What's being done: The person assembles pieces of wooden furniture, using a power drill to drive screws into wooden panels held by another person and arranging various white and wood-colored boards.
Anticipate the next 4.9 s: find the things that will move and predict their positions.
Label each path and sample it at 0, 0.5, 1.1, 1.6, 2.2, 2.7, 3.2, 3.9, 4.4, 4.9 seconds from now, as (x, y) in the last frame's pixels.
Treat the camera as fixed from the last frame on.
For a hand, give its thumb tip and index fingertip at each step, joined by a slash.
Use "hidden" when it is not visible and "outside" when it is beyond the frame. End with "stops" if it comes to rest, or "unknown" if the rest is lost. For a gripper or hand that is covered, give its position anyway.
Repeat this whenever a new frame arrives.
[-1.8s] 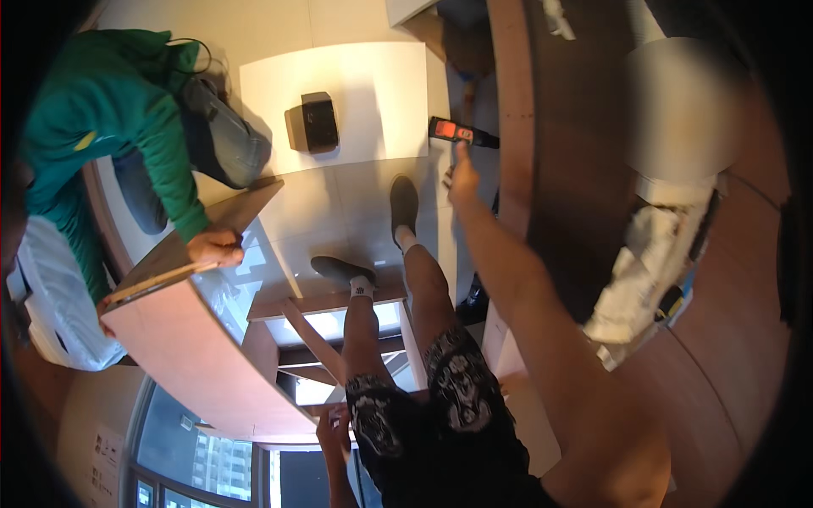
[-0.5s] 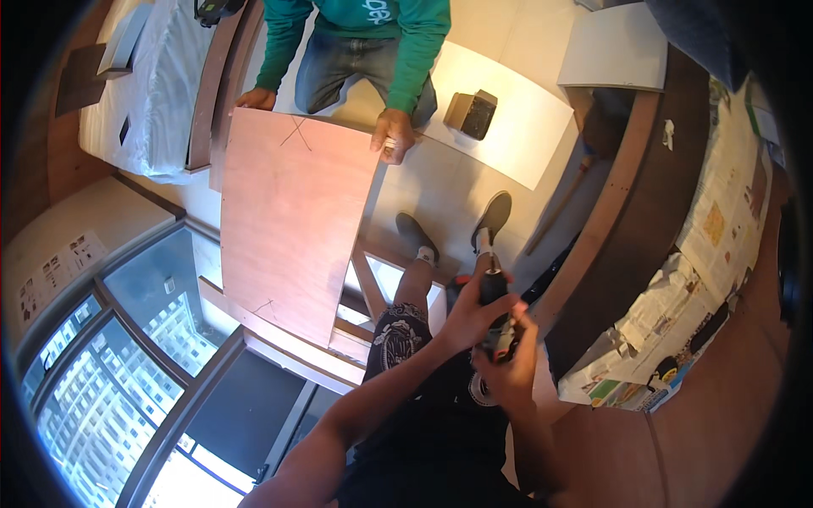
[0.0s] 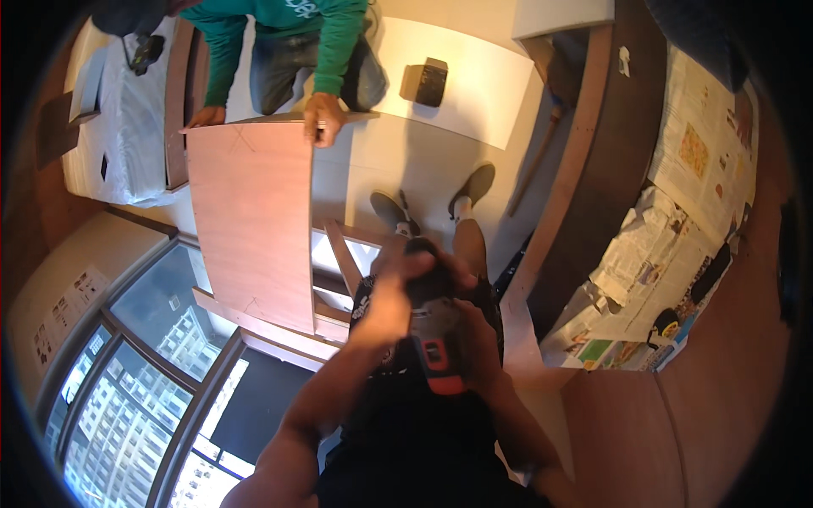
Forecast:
red and black cordless drill: (436, 337) (443, 346) (443, 340) (461, 323) (458, 279) (431, 248) (430, 242) (436, 245) stops
plywood panel with pencilled X marks: (254, 222) (254, 222) (254, 222) (254, 222) (254, 222) (277, 223) (262, 229) (275, 230) stops
left hand: (433, 252)/(439, 251) (431, 257)/(422, 266) (431, 257)/(425, 263) (445, 247)/(445, 248) (279, 211)/(288, 209) (192, 128)/(195, 143) (184, 134)/(184, 149) (203, 124)/(194, 148) (211, 127)/(199, 147) (209, 130)/(196, 147)
right hand: (436, 346)/(448, 305) (451, 349)/(454, 313) (438, 363)/(447, 316) (454, 347)/(463, 310) (447, 307)/(451, 292) (402, 275)/(411, 260) (406, 271)/(409, 258) (409, 273)/(411, 260) stops

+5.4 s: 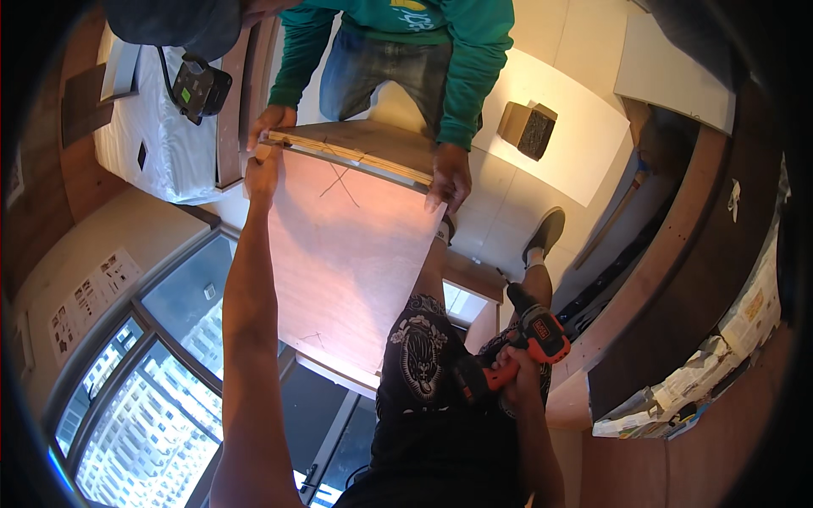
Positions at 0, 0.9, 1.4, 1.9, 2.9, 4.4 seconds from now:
red and black cordless drill: (539, 329) (529, 324) (533, 330) (531, 333) (524, 335) (671, 400)
plywood panel with pencilled X marks: (347, 260) (334, 257) (340, 258) (335, 263) (331, 255) (328, 265)
left hand: (279, 146)/(260, 160) (243, 148)/(248, 159) (261, 148)/(262, 158) (260, 148)/(268, 152) (413, 272)/(380, 231) (411, 271)/(378, 234)
right hand: (511, 350)/(511, 336) (500, 346)/(502, 331) (505, 349)/(506, 335) (502, 351)/(503, 337) (501, 350)/(501, 339) (651, 412)/(674, 405)

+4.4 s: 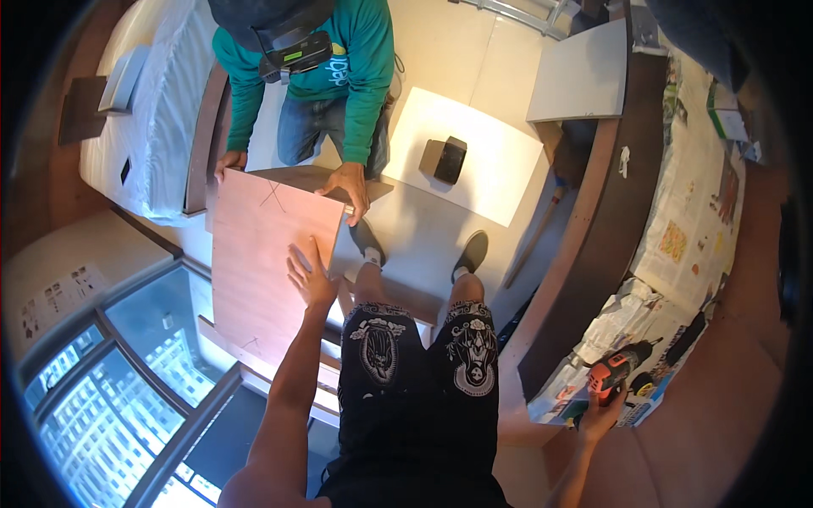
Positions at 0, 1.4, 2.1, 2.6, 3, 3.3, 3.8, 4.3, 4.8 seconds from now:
red and black cordless drill: (616, 371) (597, 371) stops
left hand: (340, 275)/(311, 239) (220, 204)/(223, 211) (223, 198)/(236, 203) (226, 199)/(241, 203) (223, 203)/(237, 206) stops
right hand: (596, 387)/(622, 376) (346, 227)/(360, 224) (328, 241)/(340, 236) (347, 221)/(351, 232) (338, 226)/(352, 220) (368, 201)/(356, 211) (380, 205)/(370, 208) (384, 210)/(373, 213) (382, 201)/(370, 204)

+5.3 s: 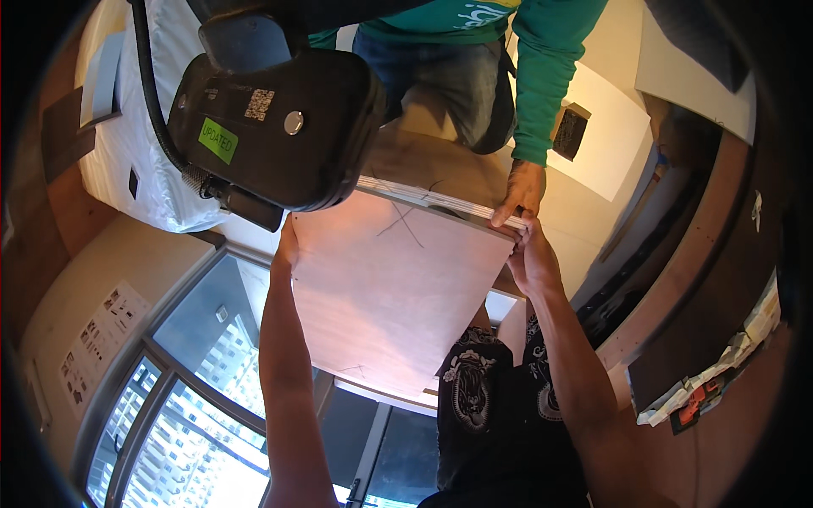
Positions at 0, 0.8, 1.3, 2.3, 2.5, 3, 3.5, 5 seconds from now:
left hand: (291, 209)/(311, 206) (291, 208)/(307, 204) (289, 201)/(311, 199) (291, 196)/(311, 195) (288, 198)/(310, 195) (289, 196)/(313, 197) (290, 195)/(312, 200) (311, 244)/(326, 256)
right hand: (526, 213)/(507, 214) (513, 229)/(502, 231) (516, 228)/(506, 236) (518, 226)/(516, 236) (515, 224)/(512, 233) (520, 223)/(501, 233) (519, 222)/(500, 228) (560, 201)/(545, 194)

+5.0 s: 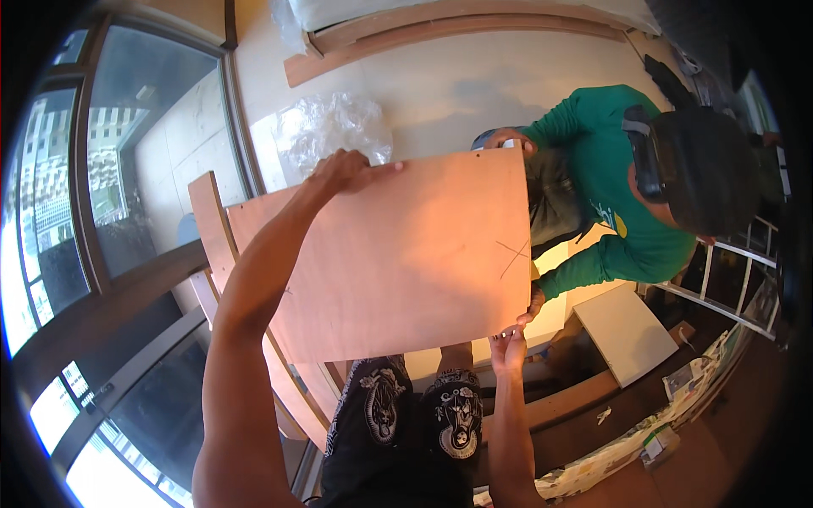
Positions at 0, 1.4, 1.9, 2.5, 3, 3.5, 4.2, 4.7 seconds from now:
plywood panel with pencilled X marks: (387, 260) (429, 276) (369, 249) (313, 275) (296, 280) (295, 295) (287, 324) hidden
left hand: (401, 169)/(362, 180) (395, 182)/(402, 176) (410, 252)/(379, 232) (329, 277)/(322, 248) (312, 285)/(305, 262) (312, 295)/(297, 271) (317, 319)/(295, 302) (302, 330)/(303, 310)
right hand: (524, 322)/(514, 310) (470, 380)/(475, 366) (416, 330)/(411, 311) (346, 336)/(347, 306) (322, 344)/(329, 312) (326, 345)/(327, 318) (429, 422)/(437, 407) (469, 477)/(473, 476)

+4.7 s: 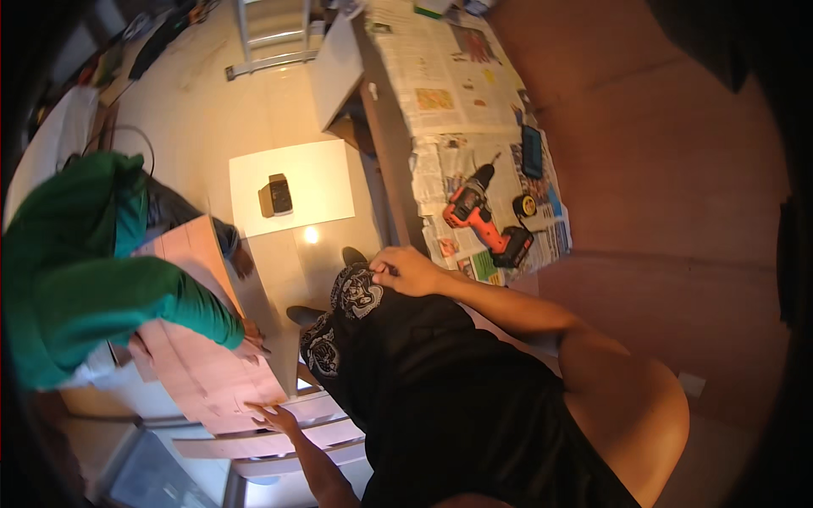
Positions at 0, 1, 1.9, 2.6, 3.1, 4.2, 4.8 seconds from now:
red and black cordless drill: (475, 208) (476, 221) (478, 213) (474, 169) (380, 202) (362, 238) (334, 292)
small cardboard box of screws: (277, 196) (277, 196) (320, 224) (330, 426) (296, 422) (293, 440) (293, 440)
left hand: (276, 404)/(251, 400) (284, 235)/(291, 242) (309, 262)/(304, 263) (363, 436)/(361, 433) (320, 430)/(323, 426) (286, 417)/(286, 416) (319, 447)/(317, 437)
right hand: (383, 277)/(385, 270) (472, 246)/(491, 220) (476, 238)/(490, 223) (452, 205)/(457, 184) (428, 232)/(414, 211) (409, 255)/(398, 243) (377, 295)/(344, 284)

